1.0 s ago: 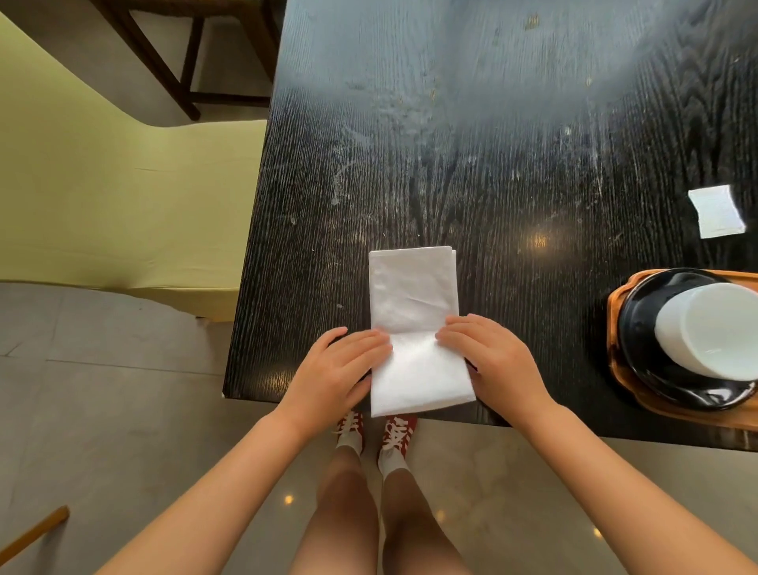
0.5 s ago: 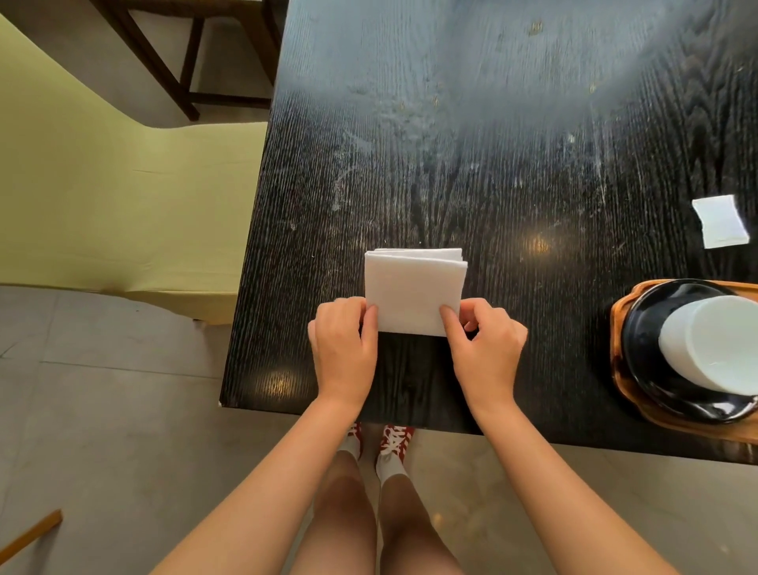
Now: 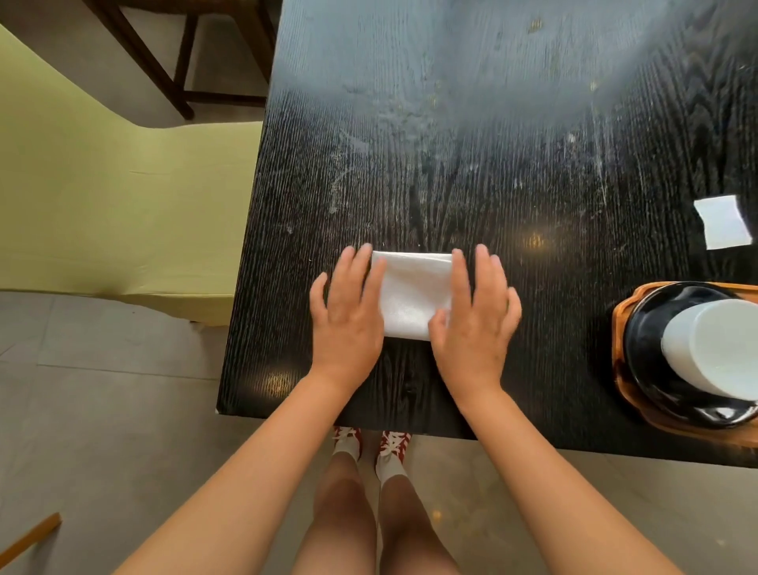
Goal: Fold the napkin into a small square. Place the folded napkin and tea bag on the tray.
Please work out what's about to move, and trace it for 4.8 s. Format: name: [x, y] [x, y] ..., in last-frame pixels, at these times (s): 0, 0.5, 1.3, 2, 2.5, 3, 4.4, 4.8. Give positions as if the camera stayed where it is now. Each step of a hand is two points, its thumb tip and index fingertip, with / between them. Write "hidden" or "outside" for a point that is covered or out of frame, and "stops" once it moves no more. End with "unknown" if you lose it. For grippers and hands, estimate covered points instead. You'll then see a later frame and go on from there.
white cloth napkin: [415, 295] [414, 297] [408, 295] [414, 314] [429, 342] [522, 338] outside outside
left hand: [373, 304]/[373, 261] [399, 301]/[400, 255] [381, 283]/[384, 286] [380, 309]/[394, 293] [387, 337]/[400, 322] [482, 332]/[488, 308] outside outside
right hand: [451, 310]/[461, 256] [429, 303]/[437, 256] [431, 304]/[440, 256] [454, 312]/[448, 299] [477, 350]/[466, 337] [589, 359]/[580, 336] outside outside

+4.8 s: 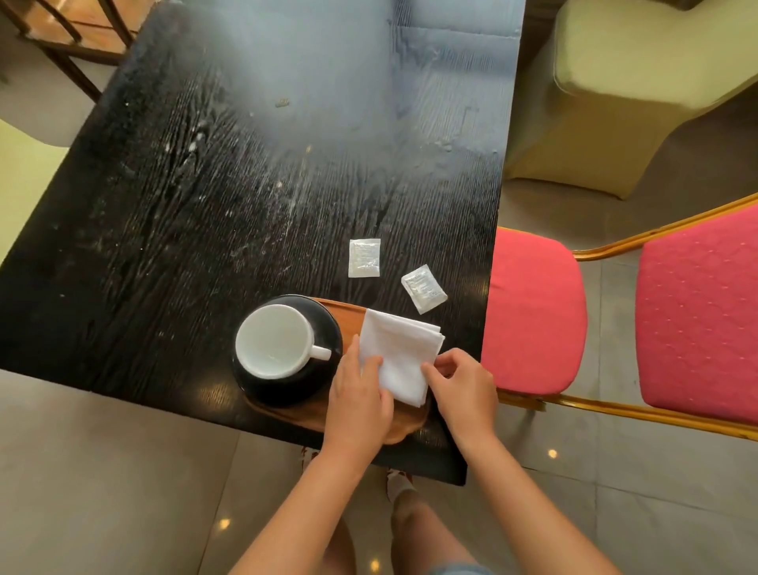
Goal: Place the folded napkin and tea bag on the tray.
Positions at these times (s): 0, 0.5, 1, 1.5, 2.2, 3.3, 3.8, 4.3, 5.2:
white cloth napkin: [399, 354] [385, 353] stops
tea bag sachet: [365, 257] [365, 257] [365, 257] [366, 257] [391, 268] [365, 348] [358, 367] [349, 425] [364, 414]
tea bag sachet: [424, 288] [424, 288] [424, 288] [421, 289] [398, 281] [369, 345] [363, 364] [354, 423] [366, 413]
left hand: [382, 384]/[380, 355] [397, 429]/[391, 379] [397, 404]/[390, 383] [357, 256]/[340, 254] [383, 281]/[384, 277] [342, 342]/[352, 337] [326, 369]/[339, 357] [323, 417]/[335, 406] [340, 415]/[342, 396]
right hand: [425, 362]/[431, 366] [409, 383]/[419, 332] [412, 354]/[416, 326] [425, 289]/[442, 281] [402, 273]/[408, 276] [392, 340]/[376, 340] [387, 368]/[382, 366] [379, 427]/[376, 421] [390, 416]/[387, 414]

